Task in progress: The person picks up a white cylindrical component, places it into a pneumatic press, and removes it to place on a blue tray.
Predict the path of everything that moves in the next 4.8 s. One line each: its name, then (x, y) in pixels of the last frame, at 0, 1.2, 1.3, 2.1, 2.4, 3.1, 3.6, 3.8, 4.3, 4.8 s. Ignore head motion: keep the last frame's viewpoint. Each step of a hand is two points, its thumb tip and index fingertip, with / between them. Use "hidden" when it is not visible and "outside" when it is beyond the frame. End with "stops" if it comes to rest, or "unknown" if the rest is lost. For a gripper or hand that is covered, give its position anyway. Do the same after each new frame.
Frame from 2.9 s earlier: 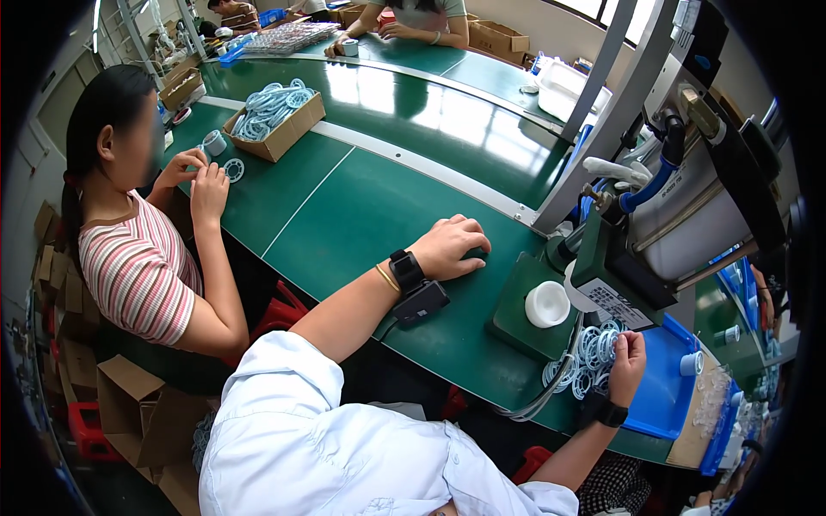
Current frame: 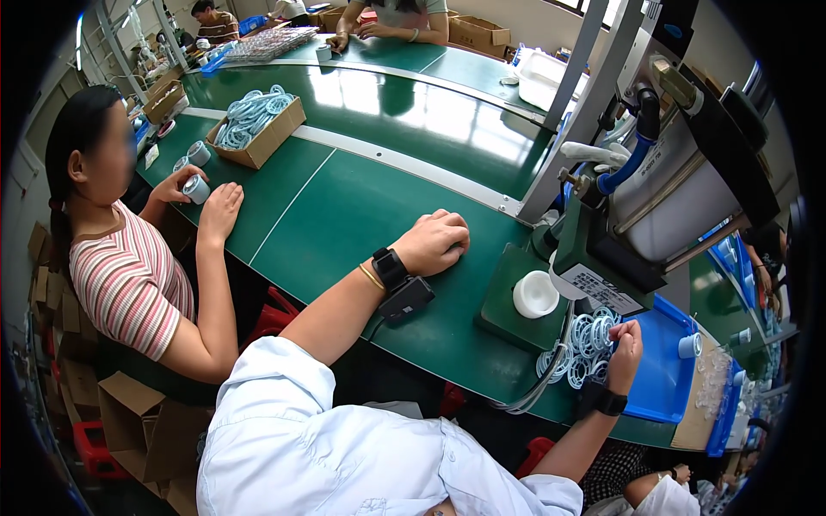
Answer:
white cylindrical component: (196, 188) (196, 188) (196, 188) (196, 188) (196, 188) (313, 195) (424, 221) (521, 268) (539, 291) (535, 291)
left hand: (459, 250)/(461, 251) (461, 248)/(460, 250) (461, 248)/(460, 250) (459, 246)/(457, 249) (458, 246)/(457, 249) (324, 199)/(329, 167) (401, 236)/(398, 201) (495, 284)/(499, 241) (542, 311)/(547, 273) (520, 301)/(528, 258)
right hand: (625, 334)/(619, 337) (626, 333)/(620, 337) (626, 333)/(620, 337) (627, 332)/(621, 336) (627, 331)/(621, 335) (624, 330)/(618, 335) (619, 325)/(613, 329) (618, 327)/(612, 329) (617, 325)/(611, 327) (592, 316)/(591, 303)

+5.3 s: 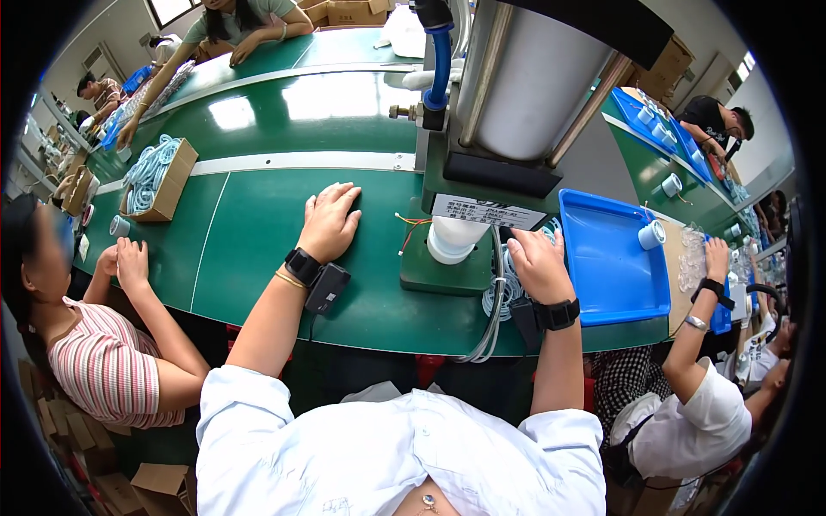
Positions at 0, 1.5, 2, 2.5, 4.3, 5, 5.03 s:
white cylindrical component: (107, 260) (107, 260) (217, 222) (420, 228) (574, 201) (625, 229) (623, 228)
left hand: (355, 214)/(356, 190) (329, 214)/(327, 190) (238, 232)/(223, 201) (420, 248)/(411, 202) (352, 222)/(354, 195) (358, 222)/(359, 195) (362, 221)/(363, 195)
right hand: (512, 239)/(516, 230) (584, 247)/(577, 250) (577, 249)/(570, 251) (565, 251)/(558, 253) (549, 211)/(570, 183) (617, 216)/(623, 210) (623, 221)/(626, 216)

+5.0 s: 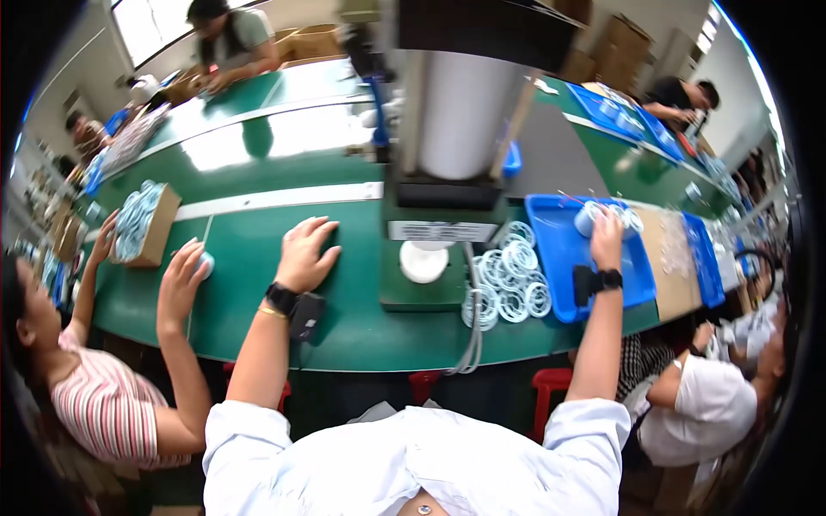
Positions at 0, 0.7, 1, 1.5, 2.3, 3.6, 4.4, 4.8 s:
white cylindrical component: (203, 266) (208, 262) (216, 264) (362, 256) (426, 255) (564, 206) (574, 211) (574, 211)
white cylindrical component: hidden (111, 304) (111, 304) (111, 304) (111, 304) (111, 304) (111, 304) (210, 273)
left hand: (330, 252)/(328, 227) (215, 278)/(198, 250) (224, 274)/(204, 250) (376, 279)/(361, 237) (415, 270)/(407, 229) (328, 260)/(332, 239) (322, 251)/(320, 239) (217, 281)/(207, 253)
right hand: (589, 212)/(591, 206) (548, 280)/(547, 263) (549, 269)/(546, 244) (537, 263)/(539, 239) (527, 258)/(526, 239) (548, 215)/(566, 192) (536, 256)/(532, 259) (542, 254)/(537, 257)

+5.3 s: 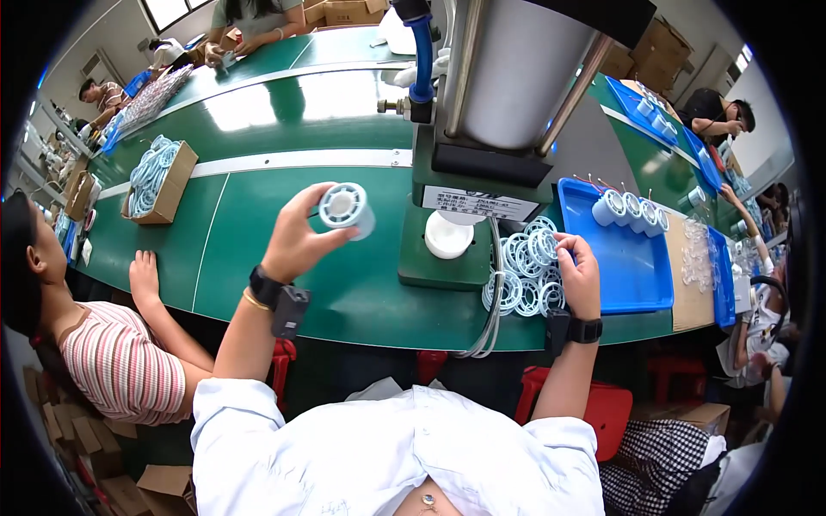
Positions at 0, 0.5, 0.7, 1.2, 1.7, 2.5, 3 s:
white cylindrical component: (346, 210) (452, 224) (451, 227) (590, 204) stops
left hand: (354, 231)/(341, 192) (459, 249)/(453, 202) (455, 247)/(450, 201) (360, 218)/(348, 187) (351, 222)/(347, 191) (354, 222)/(349, 192) (362, 224)/(357, 192)
right hand: (562, 249)/(560, 250) (558, 243)/(552, 244) (521, 235)/(517, 225) (505, 239)/(504, 217) (465, 220)/(482, 184) (568, 233)/(569, 224) (574, 245)/(575, 245)

